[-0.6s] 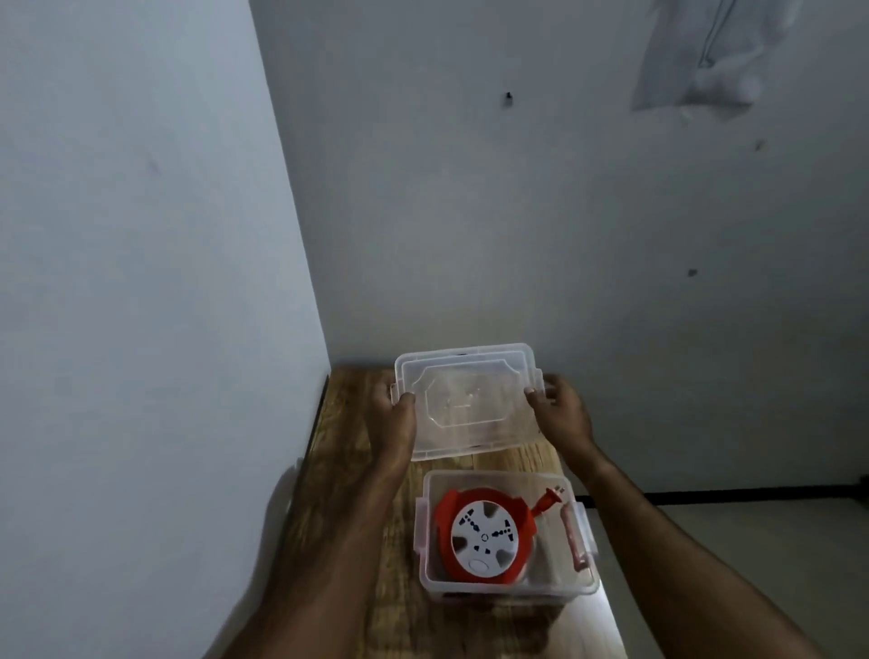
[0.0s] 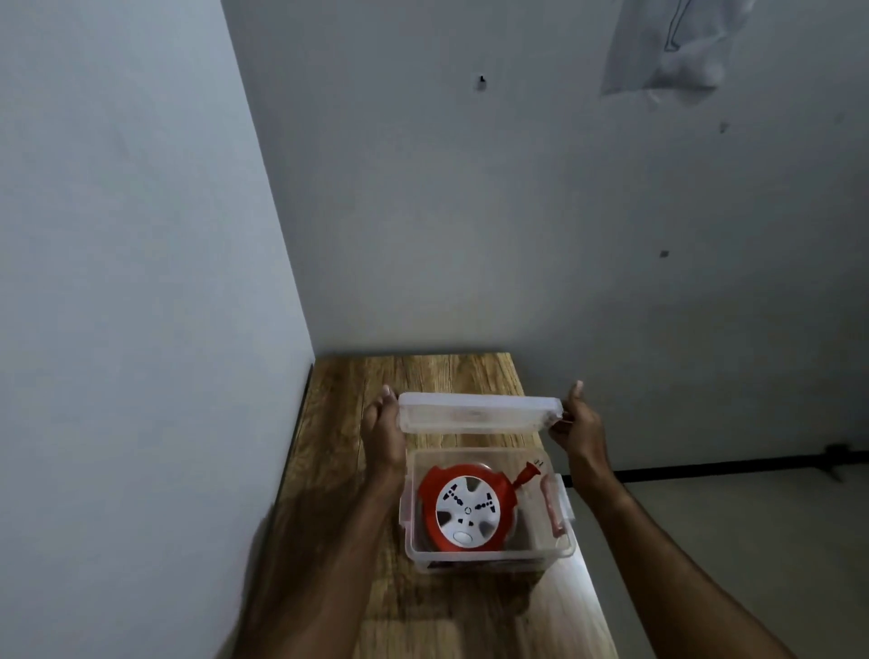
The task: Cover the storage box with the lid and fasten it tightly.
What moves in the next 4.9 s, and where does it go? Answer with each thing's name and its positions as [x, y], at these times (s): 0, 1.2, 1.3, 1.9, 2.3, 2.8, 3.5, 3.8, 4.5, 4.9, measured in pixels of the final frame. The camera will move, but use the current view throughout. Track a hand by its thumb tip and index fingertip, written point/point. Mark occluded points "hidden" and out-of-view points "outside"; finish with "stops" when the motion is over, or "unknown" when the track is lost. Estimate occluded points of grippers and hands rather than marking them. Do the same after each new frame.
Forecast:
clear plastic lid: [479, 413] [484, 495] [483, 499] [482, 500] [478, 496] [478, 496] [474, 498] stops
clear storage box with red latches: [486, 512] [486, 512] [486, 512] [486, 512] [478, 511] [478, 509] [473, 509] stops
left hand: [385, 393]/[403, 402] [417, 520]/[422, 483] [417, 528]/[425, 492] [427, 536]/[430, 493] [479, 500]/[443, 455] [478, 503]/[441, 455] [442, 490]/[422, 455] [423, 500]/[417, 504] [413, 487]/[397, 471] [413, 479]/[403, 476]
right hand: [575, 386]/[541, 417] [557, 506]/[554, 473] [559, 510]/[553, 477] [560, 508]/[550, 477] [545, 506]/[548, 471] [545, 510]/[543, 490] [468, 504]/[483, 459] [472, 502]/[487, 461] [467, 499]/[484, 467] [522, 481]/[544, 451]

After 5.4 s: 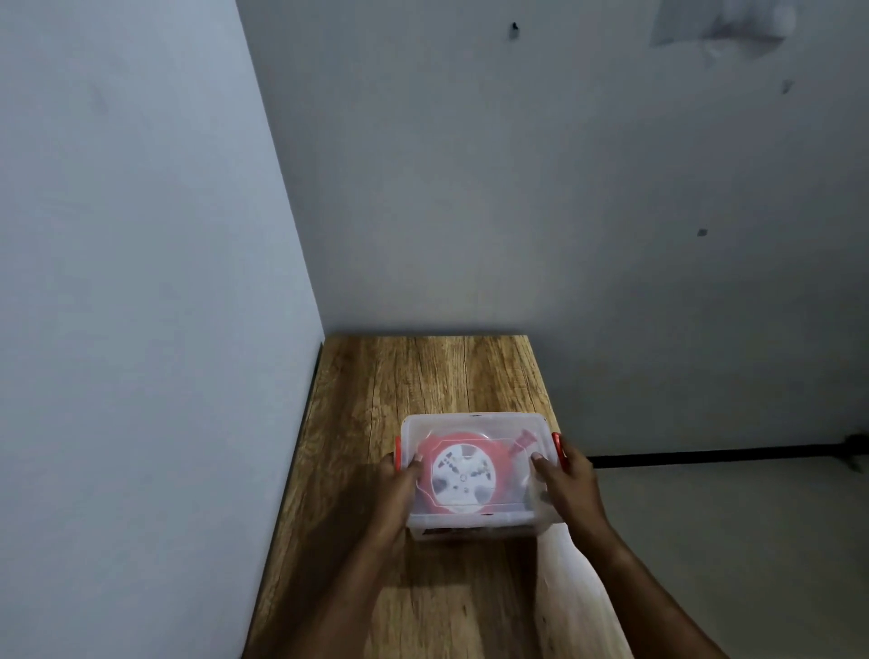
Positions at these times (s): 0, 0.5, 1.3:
clear plastic lid: [478, 465] [450, 363] [436, 332]
clear storage box with red latches: [478, 478] [449, 375] [436, 336]
left hand: [421, 462]/[415, 460] [405, 362]/[398, 369] [419, 333]/[388, 307]
right hand: [536, 457]/[538, 440] [497, 353]/[500, 342] [461, 326]/[483, 301]

